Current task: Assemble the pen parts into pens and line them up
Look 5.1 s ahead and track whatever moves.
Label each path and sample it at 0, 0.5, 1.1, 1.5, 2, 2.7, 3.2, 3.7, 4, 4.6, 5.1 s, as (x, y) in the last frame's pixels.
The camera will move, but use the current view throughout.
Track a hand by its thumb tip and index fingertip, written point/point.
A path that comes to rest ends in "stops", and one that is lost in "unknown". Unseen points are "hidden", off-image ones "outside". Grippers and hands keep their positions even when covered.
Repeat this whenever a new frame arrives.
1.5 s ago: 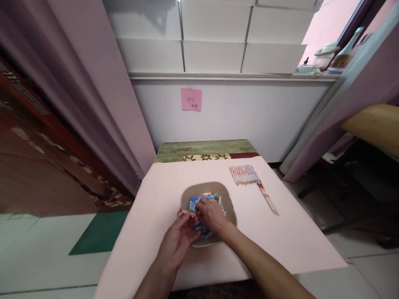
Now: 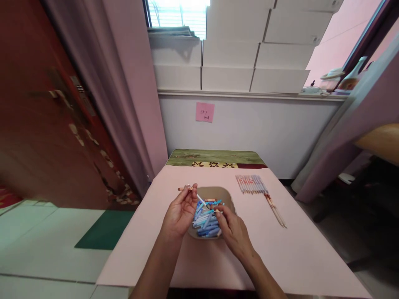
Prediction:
short orange pen tip section: (185, 189) (191, 189) (199, 198) (199, 200) (203, 205) stops
peach pen barrel: (218, 211) (217, 215) (222, 212) (235, 219) (225, 217) (227, 221) (228, 220) (226, 216) (225, 215) (222, 217) (224, 220)
thin white pen refill: (203, 202) (208, 204) (213, 201) (221, 209) hidden hidden hidden hidden hidden hidden hidden
left hand: (189, 190)/(186, 189) (194, 191)/(191, 190) (204, 200)/(204, 198) (203, 202)/(203, 200) (211, 207)/(209, 205) (211, 207)/(211, 205) (214, 207)/(214, 206) (215, 206)/(214, 204) (213, 205)/(212, 203) (214, 208)/(214, 205) (213, 208)/(215, 208)
right hand: (219, 213)/(213, 212) (218, 216)/(218, 222) (224, 213)/(219, 213) (230, 220)/(229, 215) (226, 223)/(223, 215) (227, 223)/(228, 220) (226, 222)/(229, 220) (227, 219)/(229, 213) (227, 221)/(228, 223) (229, 222)/(228, 226) (226, 225)/(225, 223)

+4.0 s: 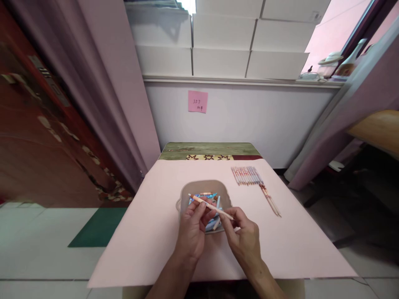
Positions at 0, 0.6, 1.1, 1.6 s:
left hand: (207, 202)/(206, 199) (209, 204)/(208, 201) (208, 204)/(210, 204) (210, 206)/(212, 207)

